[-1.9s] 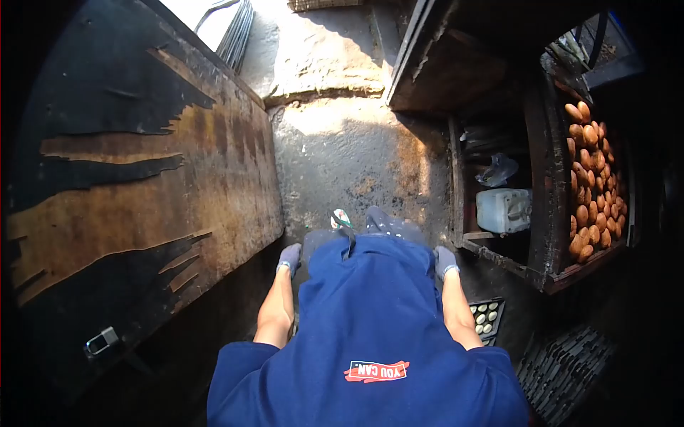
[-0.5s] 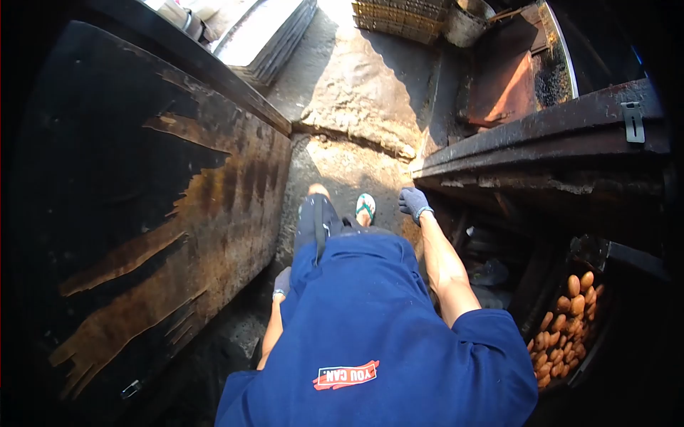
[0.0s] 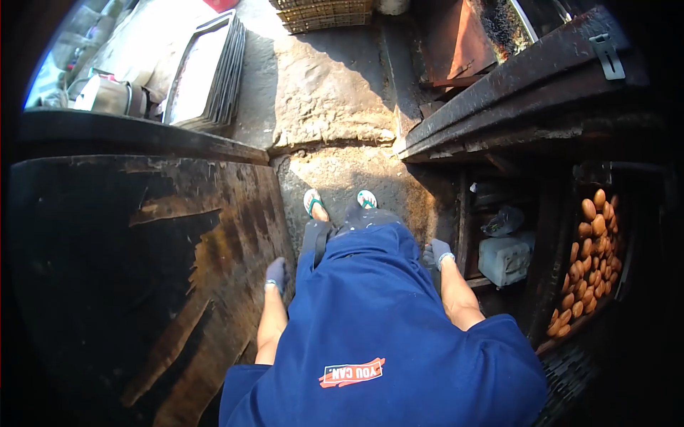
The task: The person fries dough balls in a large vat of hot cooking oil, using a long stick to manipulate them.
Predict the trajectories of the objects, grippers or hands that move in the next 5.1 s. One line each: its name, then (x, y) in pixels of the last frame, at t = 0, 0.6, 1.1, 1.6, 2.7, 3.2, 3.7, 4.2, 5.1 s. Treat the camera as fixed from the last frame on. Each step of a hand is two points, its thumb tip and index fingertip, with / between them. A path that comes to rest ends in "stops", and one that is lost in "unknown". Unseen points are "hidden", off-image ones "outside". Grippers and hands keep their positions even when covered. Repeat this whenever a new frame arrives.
left hand: (282, 260)/(288, 266) (254, 266)/(258, 273) (256, 203)/(257, 197) (277, 222)/(275, 213) (280, 235)/(277, 226) (281, 235)/(279, 226) (296, 188)/(297, 173) (336, 204)/(325, 147) (217, 160)/(235, 123)
right hand: (429, 241)/(431, 243) (410, 202)/(408, 203) (387, 220)/(391, 219) (391, 229)/(397, 222) (384, 220)/(390, 216) (391, 219)/(394, 215) (392, 163)/(376, 161) (284, 208)/(253, 197) (68, 216)/(49, 209)

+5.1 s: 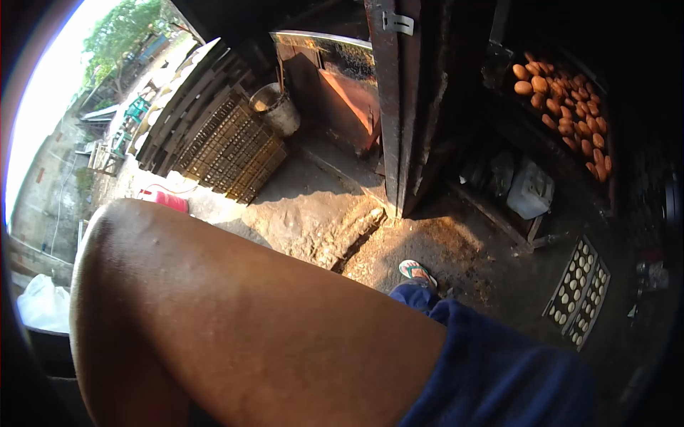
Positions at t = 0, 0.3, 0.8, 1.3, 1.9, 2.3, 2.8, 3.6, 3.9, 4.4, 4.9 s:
pale dough ball: hidden hidden hidden hidden (193, 65) (193, 65) (200, 67) (279, 16) (320, 26) (307, 16) (307, 16)
pale dough ball: hidden hidden hidden hidden (204, 52) (204, 52) (215, 54) (319, 25) (375, 44) (400, 13) (400, 13)
left hand: (283, 306)/(275, 279) (258, 278)/(258, 247) (238, 275)/(258, 242) (238, 185)/(236, 180) (212, 111)/(212, 103) (165, 83)/(164, 82) (195, 66)/(196, 71) (273, 13)/(274, 12) (319, 21)/(317, 19) (233, 7)/(232, 8) (199, 55)/(198, 58)
right hand: (197, 379)/(172, 384) (165, 364)/(145, 359) (266, 316)/(244, 298) (201, 167)/(196, 161) (196, 121)/(193, 130) (203, 69)/(206, 67) (211, 47)/(216, 46) (308, 17)/(317, 17) (363, 33)/(372, 32) outside (203, 62)/(208, 58)

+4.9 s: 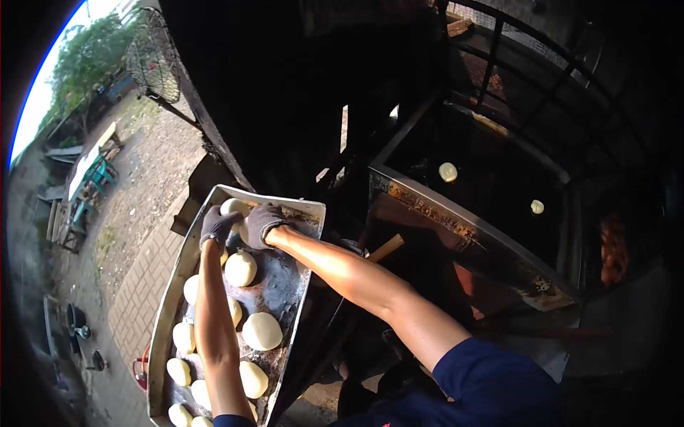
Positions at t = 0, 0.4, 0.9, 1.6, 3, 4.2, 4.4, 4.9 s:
long wooden stick: hidden hidden (597, 271) (594, 272) (585, 258) hidden hidden hidden
pale dough ball: (233, 210) (372, 158) (461, 191) (445, 127) stops
pale dough ball: (251, 230) (437, 196) (524, 240) (538, 168) stops
pale dough ball: (212, 254) (212, 254) (212, 254) (212, 254) (212, 254) (215, 252) (222, 251) (476, 184)
pale dough ball: (240, 269) (240, 269) (240, 269) (240, 269) (240, 269) (245, 264) (240, 272) (538, 228)
left hand: (239, 214)/(229, 210) (399, 163)/(389, 142) (481, 193)/(478, 185) (477, 203)/(469, 186) (405, 333)/(399, 322) (201, 249)/(199, 252) (224, 255)/(209, 248) (482, 186)/(475, 167)
right hand: (252, 235)/(257, 220) (457, 205)/(461, 187) (533, 240)/(534, 238) (582, 305)/(583, 306) (574, 290)/(577, 287) (238, 255)/(240, 242) (243, 284)/(242, 255) (537, 227)/(540, 221)

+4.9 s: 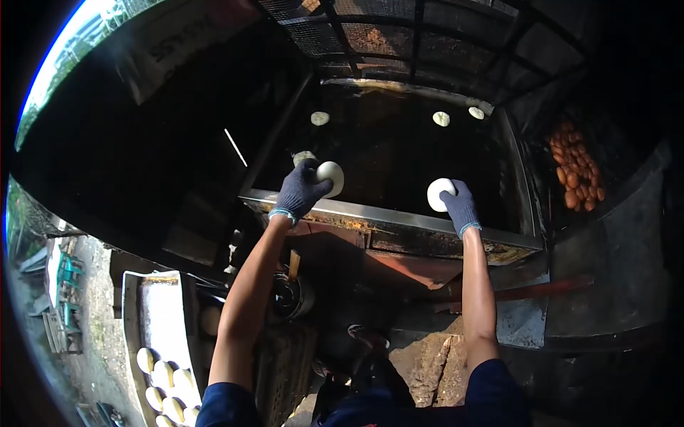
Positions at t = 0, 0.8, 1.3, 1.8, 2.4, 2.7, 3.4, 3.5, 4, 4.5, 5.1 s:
pale dough ball: (329, 179) (275, 172) (275, 172) (275, 172) (275, 172) (275, 172) (275, 172) (275, 172) (275, 172) hidden hidden
pale dough ball: (441, 194) (440, 162) (437, 138) stops
pale dough ball: (162, 375) (162, 375) (161, 370) (339, 182) hidden hidden (291, 169) (291, 169) (291, 169) hidden hidden
pale dough ball: (184, 382) (176, 387) (171, 390) (438, 191) (420, 162) stops
pale dough ball: outside outside hidden hidden hidden outside (214, 292) (293, 217) (354, 177) stops
pale dough ball: (195, 421) (195, 421) (195, 421) (195, 421) (195, 421) (195, 421) (304, 250) (395, 205) (467, 192) (466, 161) (466, 161)
pale dough ball: outside outside outside outside outside outside hidden hidden hidden outside (209, 359)
pale dough ball: (174, 409) (174, 409) (174, 409) (174, 409) (174, 409) (174, 409) (174, 409) (174, 409) (174, 409) (174, 409) (201, 326)
left hand: (329, 182)/(317, 163) (159, 351)/(151, 347) (166, 377)/(153, 370) (341, 182)/(327, 167) (287, 197)/(267, 184) (172, 426)/outside (211, 306)/(200, 284) (291, 225)/(284, 210) (359, 174)/(341, 161) outside (201, 374)/(185, 358)
right hand: (441, 193)/(447, 183) (327, 134)/(324, 111) (179, 393)/(170, 377) (437, 190)/(444, 182) (425, 145)/(430, 134) (151, 337)/(139, 321) (305, 253)/(310, 231) (395, 206)/(404, 191) (465, 183)/(475, 181) (153, 373)/(148, 361) (207, 327)/(203, 301)

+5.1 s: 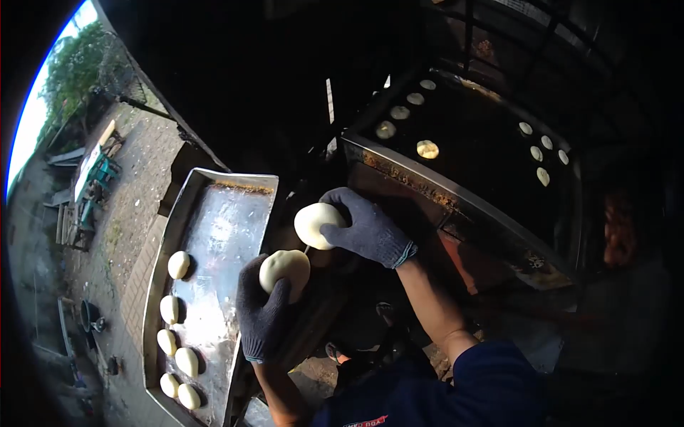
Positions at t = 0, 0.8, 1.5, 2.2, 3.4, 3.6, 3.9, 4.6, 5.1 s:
long wooden stick: hidden hidden hidden hidden hidden hidden hidden (599, 247) (596, 218)
pale dough ball: (284, 274) (465, 154) (465, 154) (465, 154) hidden hidden hidden hidden hidden
pale dough ball: (318, 225) (534, 205) (534, 205) (534, 205) hidden hidden hidden hidden hidden
pale dough ball: (189, 396) (189, 396) (192, 394) (461, 167) hidden hidden hidden hidden hidden
pale dough ball: (187, 362) (187, 362) (187, 373) (525, 212) hidden hidden (557, 171) hidden hidden
pale dough ball: (167, 343) (167, 343) (167, 343) hidden (160, 334) (174, 266) (448, 154) stops
pale dough ball: (178, 265) (178, 265) (178, 265) (178, 265) (170, 272) (246, 209) (509, 185) (546, 209) (546, 209)
left hand: (288, 283)/(271, 261) (439, 182)/(416, 151) (189, 398)/(181, 393) (472, 162)/(462, 152) (164, 338)/(156, 338) (179, 279)/(161, 267) (452, 155)/(441, 143) (474, 133)/(469, 118) (386, 222)/(376, 206)
right hand: (325, 230)/(327, 203) (538, 160)/(544, 153) (188, 379)/(183, 360) (524, 208)/(531, 206) (168, 275)/(170, 260) (254, 214)/(256, 185) (506, 187)/(514, 181) (578, 234)/(580, 233) (577, 261)/(583, 258)

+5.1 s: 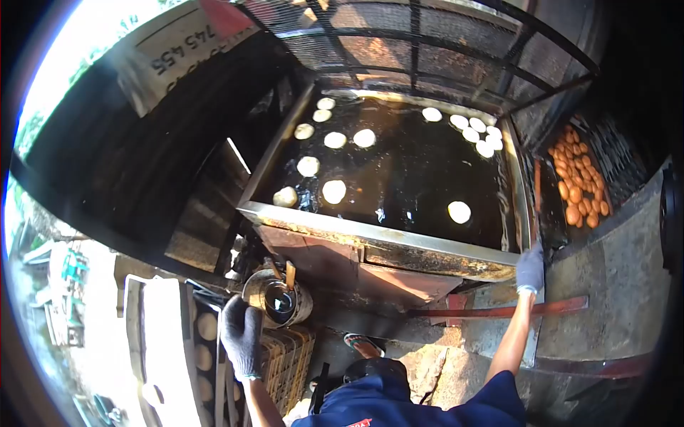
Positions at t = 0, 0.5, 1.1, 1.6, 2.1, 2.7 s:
long wooden stick: (538, 197) (379, 161) (549, 225) hidden hidden hidden
pale dough ball: outside outside outside outside outside (207, 314)
pale dough ball: (152, 395) (152, 395) (152, 395) (152, 395) (152, 395) (275, 279)
left hand: (252, 312)/(242, 299) (239, 373)/(226, 361) (261, 362)/(251, 351) outside/(159, 425) outside (205, 328)/(193, 308)
right hand: (527, 251)/(535, 244) (395, 180)/(396, 179) (535, 260)/(544, 254) (488, 230)/(499, 222) (157, 383)/(152, 376) (276, 288)/(282, 261)

